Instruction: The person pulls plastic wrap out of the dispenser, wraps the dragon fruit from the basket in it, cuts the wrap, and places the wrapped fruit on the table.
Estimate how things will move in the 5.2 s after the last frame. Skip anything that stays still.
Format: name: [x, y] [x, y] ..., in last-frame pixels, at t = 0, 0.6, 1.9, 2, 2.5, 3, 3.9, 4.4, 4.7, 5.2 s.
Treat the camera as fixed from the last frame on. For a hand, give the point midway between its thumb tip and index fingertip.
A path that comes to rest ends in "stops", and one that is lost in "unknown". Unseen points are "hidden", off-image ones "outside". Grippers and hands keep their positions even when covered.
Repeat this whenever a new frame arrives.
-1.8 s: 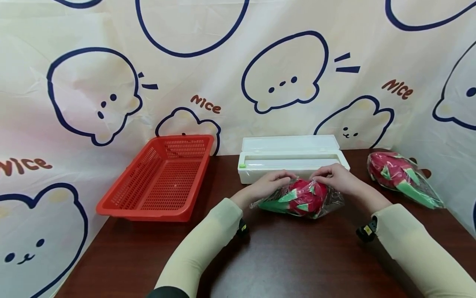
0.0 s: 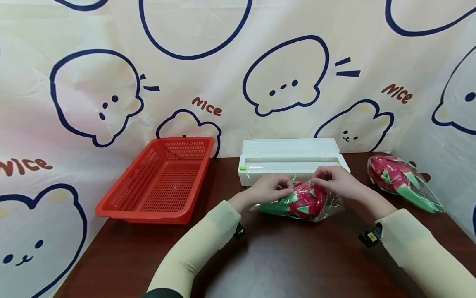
left hand: [288, 192] [289, 189] [294, 186] [292, 183] [301, 186] [300, 183] [296, 179] [291, 188] stops
right hand: [307, 182] [305, 181] [305, 180] [306, 179] [310, 183] [319, 179] [305, 186] [306, 184] [306, 182] [333, 182]

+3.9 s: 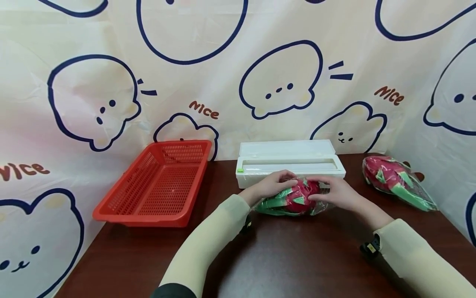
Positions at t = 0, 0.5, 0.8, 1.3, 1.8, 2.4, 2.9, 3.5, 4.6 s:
left hand: [293, 180] [288, 189] [289, 194] stops
right hand: [302, 187] [302, 185] [302, 183] [328, 182] [334, 197] [327, 191] [312, 183] [310, 182] [296, 186]

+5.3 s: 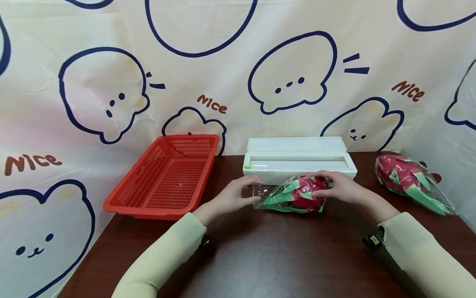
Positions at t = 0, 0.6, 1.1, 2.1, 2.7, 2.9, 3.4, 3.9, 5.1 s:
sheet of clear plastic wrap: [294, 192] [295, 191] [298, 190] [301, 191] [302, 190] [301, 189] [279, 185] stops
left hand: [258, 193] [254, 207] [260, 199] [270, 202] [260, 194] [254, 187] [244, 169] [243, 163] [249, 165]
right hand: [305, 185] [305, 184] [305, 184] [306, 183] [306, 177] [305, 170] [289, 156] [268, 152] [240, 167]

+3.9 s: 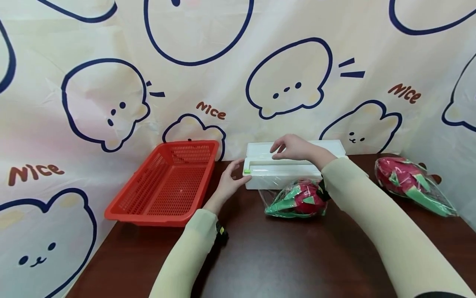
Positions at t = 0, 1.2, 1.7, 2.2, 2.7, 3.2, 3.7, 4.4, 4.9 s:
small green slide cutter: [247, 171] [246, 171] [248, 171] [263, 172] [284, 171] [306, 171] [324, 171] [343, 170] [347, 170]
right hand: [267, 156] [240, 171] [244, 172] [257, 172] [279, 172] [301, 171] [319, 172] [339, 171] [342, 171]

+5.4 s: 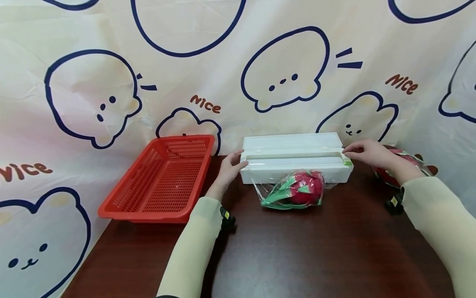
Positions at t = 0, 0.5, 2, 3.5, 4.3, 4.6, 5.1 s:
left hand: [242, 156] [251, 169] [280, 178] [289, 183] [286, 186] [288, 192] [284, 190]
right hand: [338, 155] [332, 166] [313, 172] [311, 176] [323, 177] [325, 190] [315, 184]

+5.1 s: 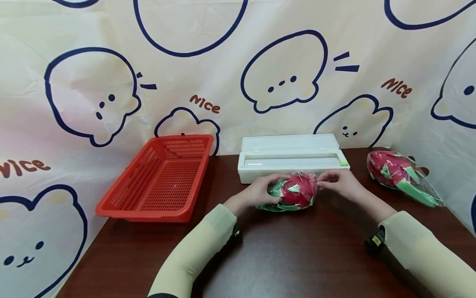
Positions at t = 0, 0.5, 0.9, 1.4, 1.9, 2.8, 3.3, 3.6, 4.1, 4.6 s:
left hand: [282, 189] [283, 190] [281, 187] [273, 184] [263, 196] [282, 190] stops
right hand: [313, 184] [312, 185] [307, 179] [303, 185] [304, 183] [303, 182] [303, 186] [310, 189] stops

